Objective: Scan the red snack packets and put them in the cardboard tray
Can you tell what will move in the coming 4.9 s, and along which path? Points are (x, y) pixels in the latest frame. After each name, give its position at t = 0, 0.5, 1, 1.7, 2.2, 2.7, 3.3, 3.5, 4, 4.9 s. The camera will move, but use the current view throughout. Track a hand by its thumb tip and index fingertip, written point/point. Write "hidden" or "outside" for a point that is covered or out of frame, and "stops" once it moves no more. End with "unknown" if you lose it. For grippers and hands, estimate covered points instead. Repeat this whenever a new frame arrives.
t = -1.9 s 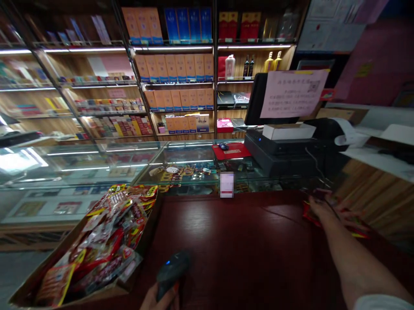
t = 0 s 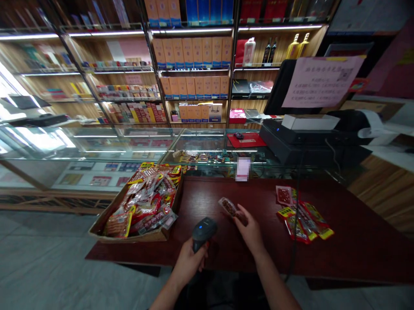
black handheld barcode scanner: (204, 232) (204, 232) (205, 232) (204, 233) (194, 245) (204, 231) stops
small clear meat stick packet: (230, 208) (227, 218) (229, 217) (228, 205) (129, 207) (125, 204) stops
red square snack packet: (285, 195) (285, 195) (285, 195) (285, 195) (285, 195) (285, 195) (285, 195) (285, 195) (266, 208) (235, 209)
yellow-ended spicy strip packet: (293, 224) (293, 224) (293, 224) (293, 224) (293, 224) (293, 224) (262, 213) (256, 212) stops
right hand: (237, 217)/(237, 205) (233, 221)/(234, 212) (234, 220)/(233, 217) (230, 209)/(231, 204) (134, 202)/(133, 186) (277, 210)/(292, 209) (242, 221)/(241, 209) (262, 224)/(262, 206) (270, 213)/(265, 208) (238, 215)/(239, 208)

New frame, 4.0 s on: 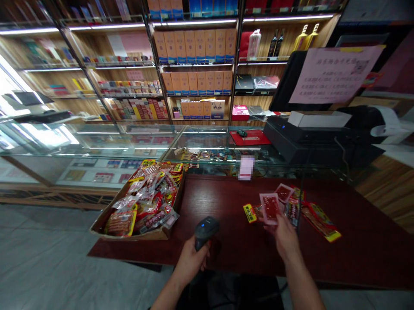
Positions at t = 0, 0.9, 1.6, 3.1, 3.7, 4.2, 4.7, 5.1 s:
black handheld barcode scanner: (206, 231) (206, 232) (221, 236) (199, 246) (210, 232) (212, 235) (230, 235) (229, 233)
red square snack packet: (270, 208) (238, 209) (240, 209) (149, 212) (148, 207) stops
yellow-ended spicy strip packet: (254, 213) (254, 213) (254, 213) (254, 213) (252, 214) (241, 215) stops
left hand: (211, 243)/(208, 249) (212, 245)/(208, 249) (223, 255)/(224, 253) (211, 241)/(210, 246) (215, 245)/(212, 249) (218, 251)/(216, 255) (233, 254)/(234, 249) (232, 251)/(232, 246)
right hand: (275, 214)/(269, 209) (241, 215)/(242, 208) (241, 215)/(243, 206) (163, 201)/(159, 195) (255, 217)/(258, 200) (253, 213)/(252, 204) (254, 211)/(252, 209) (253, 210)/(251, 210)

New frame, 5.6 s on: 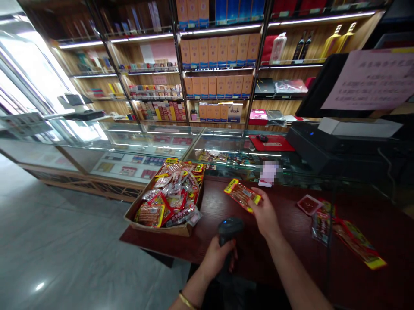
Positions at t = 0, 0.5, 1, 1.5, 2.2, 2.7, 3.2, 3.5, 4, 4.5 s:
black handheld barcode scanner: (230, 230) (223, 233) (222, 231) (228, 229) (229, 232) (234, 234) (233, 234) (231, 238) (237, 240) (238, 240)
yellow-ended spicy strip packet: (243, 195) (195, 187) (195, 175) (194, 181) stops
red square snack packet: (309, 204) (309, 204) (309, 204) (312, 203) (259, 221) (253, 222) (252, 227) (260, 229) (268, 228) (267, 220)
left hand: (236, 240)/(235, 250) (233, 239)/(232, 244) (233, 239)/(233, 247) (234, 240)/(234, 250) (238, 241)/(236, 252) (240, 251)/(238, 254) (242, 248)/(238, 255) (239, 253)/(235, 259) (241, 260)/(239, 262) (243, 257)/(242, 261)
right hand: (248, 198)/(252, 190) (202, 188)/(199, 185) (187, 195)/(185, 192) (286, 197)/(294, 193) (260, 222)/(272, 213) (264, 231)/(255, 218) (257, 234)/(255, 226) (267, 238)/(263, 215) (273, 215)/(272, 212) (268, 218)/(273, 206)

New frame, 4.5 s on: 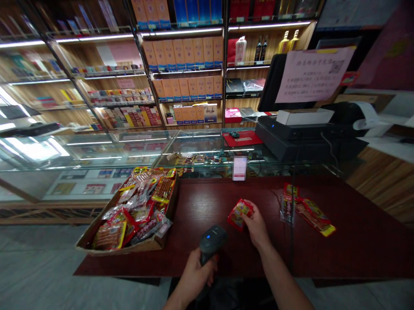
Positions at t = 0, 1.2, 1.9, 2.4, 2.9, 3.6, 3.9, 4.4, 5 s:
red square snack packet: (241, 214) (243, 213) (159, 174) (165, 174) stops
long clear meat stick packet: (287, 208) (287, 208) (287, 208) (287, 208) (287, 208) (268, 208) (264, 211) (238, 220) (232, 225)
left hand: (217, 258)/(216, 262) (219, 260)/(217, 261) (213, 247)/(214, 242) unknown
right hand: (240, 212)/(245, 199) (245, 209)/(251, 201) (167, 173)/(167, 165) (183, 173)/(180, 172) (251, 212)/(253, 202) (273, 220)/(272, 219) (267, 220)/(273, 209) (244, 231)/(241, 214) (237, 234)/(235, 218)

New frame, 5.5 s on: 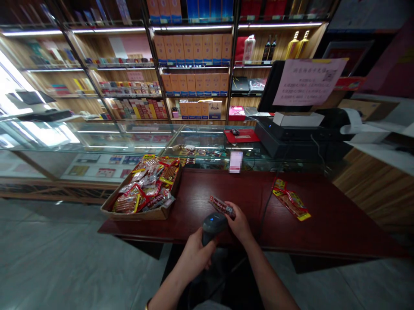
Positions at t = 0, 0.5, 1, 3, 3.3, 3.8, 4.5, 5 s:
black handheld barcode scanner: (214, 226) (212, 223) (185, 223) hidden (197, 223) (199, 224) (188, 223) (181, 227)
long clear meat stick packet: (222, 207) (221, 208) (184, 188) (149, 196) stops
red snack packet with yellow label: (295, 200) (295, 200) (295, 200) (290, 198) (302, 194) (222, 192) (207, 188) (193, 183)
left hand: (216, 240)/(215, 238) (216, 237)/(213, 234) (192, 231)/(189, 238) unknown
right hand: (226, 214)/(225, 203) (226, 215)/(224, 204) (188, 196)/(188, 184) (287, 201)/(292, 199) (290, 197)/(290, 196) (224, 198)/(225, 195) (207, 194)/(209, 191) (194, 186)/(196, 183)

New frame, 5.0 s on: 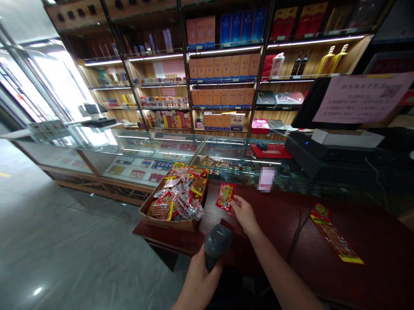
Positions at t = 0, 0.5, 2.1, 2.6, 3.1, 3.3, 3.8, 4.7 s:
black handheld barcode scanner: (217, 244) (213, 246) (213, 249) (224, 246) (234, 243) (245, 244) (240, 247) (245, 254)
red snack packet with yellow label: (226, 196) (203, 199) (213, 185) (158, 200) (155, 200) stops
yellow-ended spicy strip packet: (338, 242) (338, 242) (338, 242) (338, 242) (338, 242) (331, 231) (343, 251) (269, 216)
left hand: (222, 260)/(223, 254) (217, 261)/(218, 261) (218, 262)/(218, 259) unknown
right hand: (228, 200)/(228, 197) (200, 193)/(202, 193) (208, 195)/(214, 176) (155, 208)/(158, 193) (303, 213)/(318, 214) (321, 225)/(332, 230) (331, 240)/(337, 239) (269, 218)/(269, 215)

